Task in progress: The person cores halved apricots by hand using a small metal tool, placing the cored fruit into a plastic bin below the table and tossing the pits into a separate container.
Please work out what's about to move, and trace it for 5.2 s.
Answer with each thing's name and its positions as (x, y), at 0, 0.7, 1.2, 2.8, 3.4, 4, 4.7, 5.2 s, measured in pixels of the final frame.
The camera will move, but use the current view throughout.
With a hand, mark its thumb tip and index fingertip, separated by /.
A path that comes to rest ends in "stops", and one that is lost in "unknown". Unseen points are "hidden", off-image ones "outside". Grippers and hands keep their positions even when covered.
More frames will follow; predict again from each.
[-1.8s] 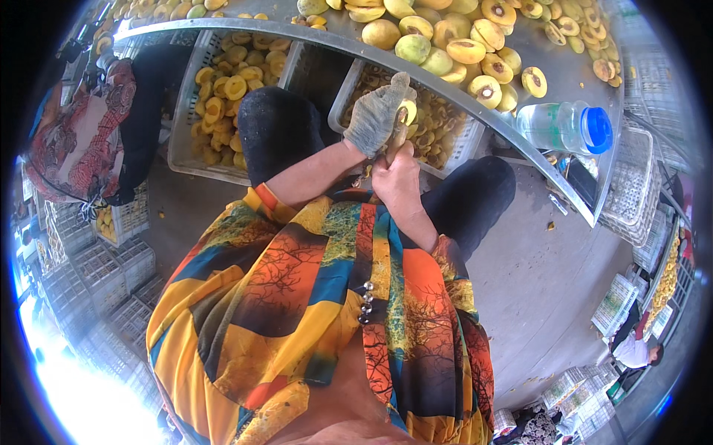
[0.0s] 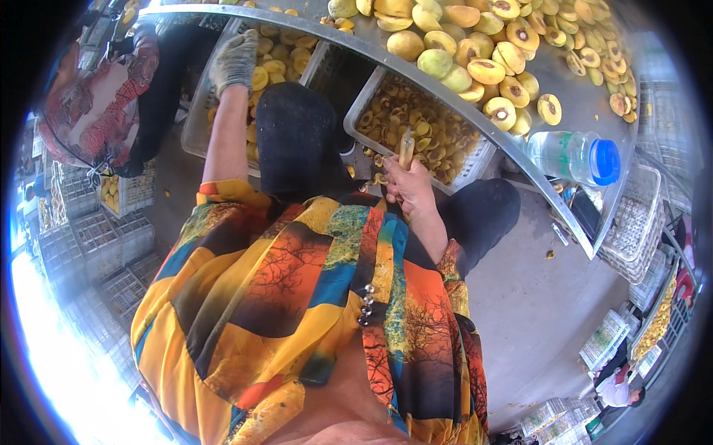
metal coring tool with wooden handle: (407, 150) (435, 149) (447, 121) (408, 153) (400, 151) (397, 155) (398, 150) (397, 143)
greenish-yellow apricot half: (435, 62) (433, 61) (414, 116) (420, 128) (412, 124) (413, 138) (422, 132) hidden
left hand: (256, 44)/(257, 35) (439, 52)/(440, 43) (415, 84)/(426, 88) (422, 128)/(435, 107) (418, 117)/(425, 99) (418, 131)/(422, 125) (427, 122)/(437, 115) (283, 32)/(276, 32)
right hand: (386, 158)/(389, 161) (410, 153)/(416, 151) (428, 122)/(435, 114) (389, 165)/(397, 163) (381, 166)/(382, 165) (379, 172)/(385, 171) (387, 163)/(382, 156) (378, 155)/(382, 156)

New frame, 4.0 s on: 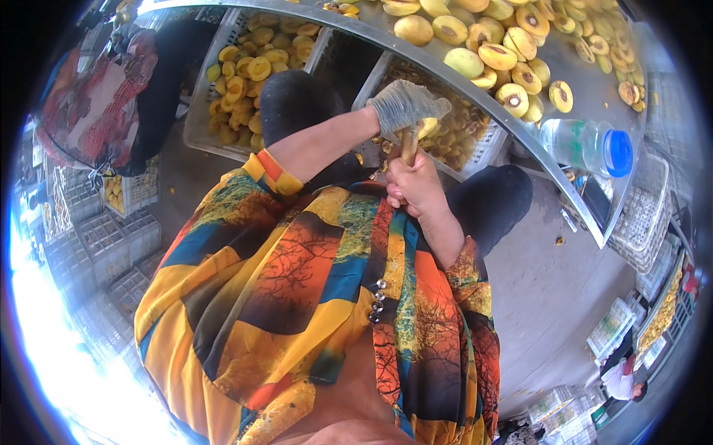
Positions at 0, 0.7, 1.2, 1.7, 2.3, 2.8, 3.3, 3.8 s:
metal coring tool with wooden handle: (410, 144) (411, 139) (409, 131) (409, 144) (437, 110) (459, 118) (441, 116) (432, 126)
orange-yellow apricot half: (413, 30) (413, 30) (413, 30) (418, 48) (425, 79) (424, 129) (423, 93) (443, 101)
left hand: (430, 119)/(435, 113) (440, 109)/(450, 103) (287, 18)/(280, 19) (434, 33)/(423, 24) (419, 45)/(430, 52) (440, 112)/(459, 82) (422, 81)/(421, 54) (432, 100)/(437, 73)
right hand: (391, 161)/(397, 160) (400, 152)/(394, 145) (390, 143)/(393, 144) (393, 156)/(399, 161) (416, 124)/(436, 129) (435, 127)/(458, 117) (424, 120)/(434, 129) (416, 135)/(425, 139)

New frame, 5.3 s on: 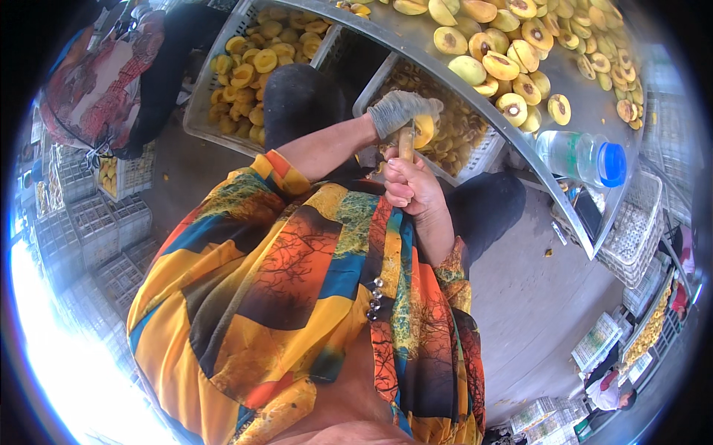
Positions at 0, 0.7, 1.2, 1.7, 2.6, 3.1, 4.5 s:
metal coring tool with wooden handle: (407, 144) (409, 136) (475, 138) (448, 107) (421, 138) (409, 128) (415, 143)
yellow apricot half: (450, 41) (450, 41) (460, 53) (429, 104) (433, 113) (423, 106) hidden
left hand: (435, 98)/(435, 111) (417, 21)/(407, 13) (450, 69)/(459, 59) (435, 72)/(449, 86) (434, 117)/(446, 103) (436, 105)/(432, 93) (297, 10)/outside
right hand: (392, 159)/(391, 155) (396, 148)/(401, 152) (455, 134)/(459, 129) (433, 113)/(454, 109) (405, 152)/(420, 149) (392, 144)/(397, 139) (396, 153)/(399, 155)

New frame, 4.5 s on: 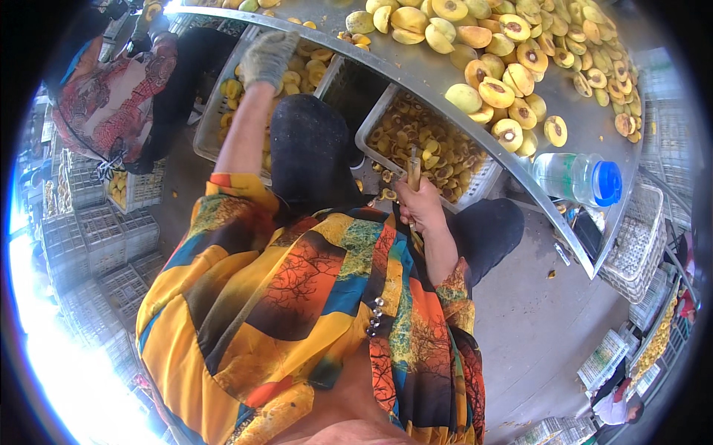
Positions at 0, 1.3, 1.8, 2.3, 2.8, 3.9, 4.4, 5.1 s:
metal coring tool with wooden handle: (414, 171) (419, 144) (407, 164) (407, 160) (409, 152) (414, 161) (411, 163) (410, 141)
greenish apricot half: (360, 22) (420, 126) (413, 142) (420, 139) (413, 129) hidden hidden hidden
yellow apricot half: (383, 19) (383, 19) (383, 19) (383, 19) (383, 19) (383, 19) (378, 6) (416, 115)
left hand: (301, 39)/(294, 28) (411, 81)/(430, 106) (435, 143)/(444, 136) (427, 120)/(430, 119) (434, 106)/(438, 112) (298, 44)/(295, 35) (396, 17)/(397, 9) (420, 82)/(425, 102)
right hand: (395, 182)/(399, 183) (404, 159)/(421, 158) (400, 177)/(409, 168) (384, 177)/(391, 173) (386, 170)/(392, 167) (397, 173)/(399, 172) (396, 174)/(401, 176) (399, 156)/(412, 151)

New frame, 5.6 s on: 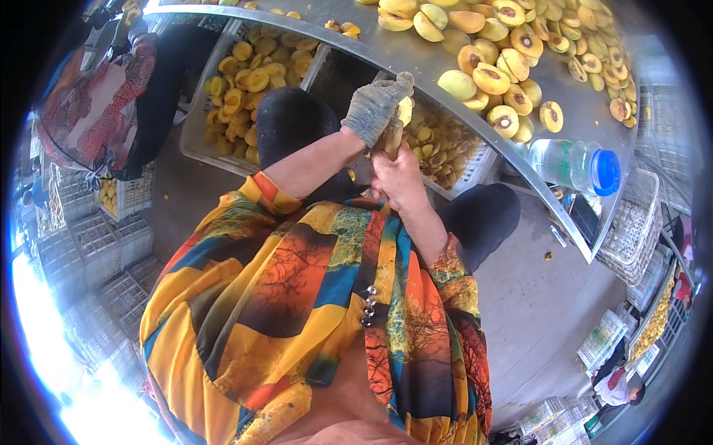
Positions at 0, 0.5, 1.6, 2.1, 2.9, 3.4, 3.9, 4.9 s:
metal coring tool with wooden handle: (393, 137) (400, 142) (451, 119) (440, 115) (405, 151) (411, 143) (419, 145) (397, 161)
yellow apricot half: (394, 22) (394, 22) (418, 68) (403, 112) (411, 129) (421, 115) (431, 120) (415, 143)
left hand: (410, 91)/(408, 91) (405, 75)/(409, 86) (416, 92)/(422, 69) (398, 81)/(411, 79) (415, 118)/(425, 107) (415, 101)/(420, 89) (426, 119)/(429, 98) (425, 138)/(436, 126)
right hand: (375, 153)/(377, 150) (380, 162)/(377, 154) (434, 119)/(432, 112) (422, 125)/(432, 120) (392, 169)/(406, 160) (393, 158)/(404, 152) (394, 157)/(403, 155) (378, 176)/(378, 172)

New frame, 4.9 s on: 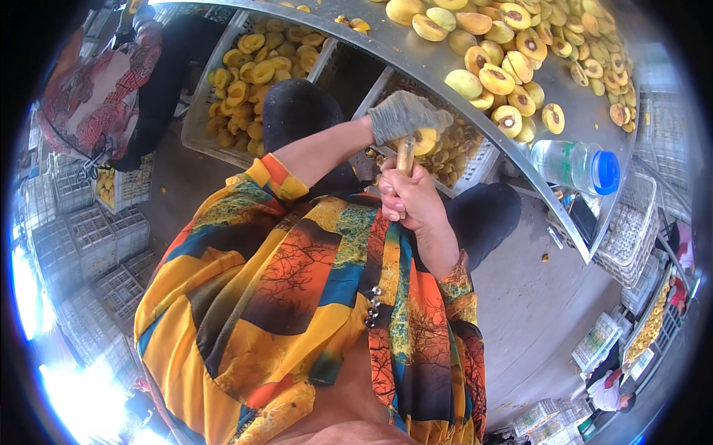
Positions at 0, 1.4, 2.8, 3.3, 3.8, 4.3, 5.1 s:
metal coring tool with wooden handle: (405, 156) (455, 114) (416, 150) (409, 144) (421, 141) (409, 146) (425, 139)
yellow apricot half: (430, 28) (439, 77) (425, 136) (422, 132) (398, 91) hidden hidden
left hand: (433, 135)/(444, 123) (435, 100)/(445, 80) (432, 123)/(436, 114) (435, 109)/(426, 120) (397, 62)/(404, 71) (403, 6)/outside (434, 40)/(428, 25)
right hand: (386, 170)/(386, 166) (457, 121)/(438, 129) (405, 160)/(412, 168) (408, 151)/(395, 169) (430, 143)/(404, 155) (404, 154)/(410, 168) (416, 150)/(421, 160)

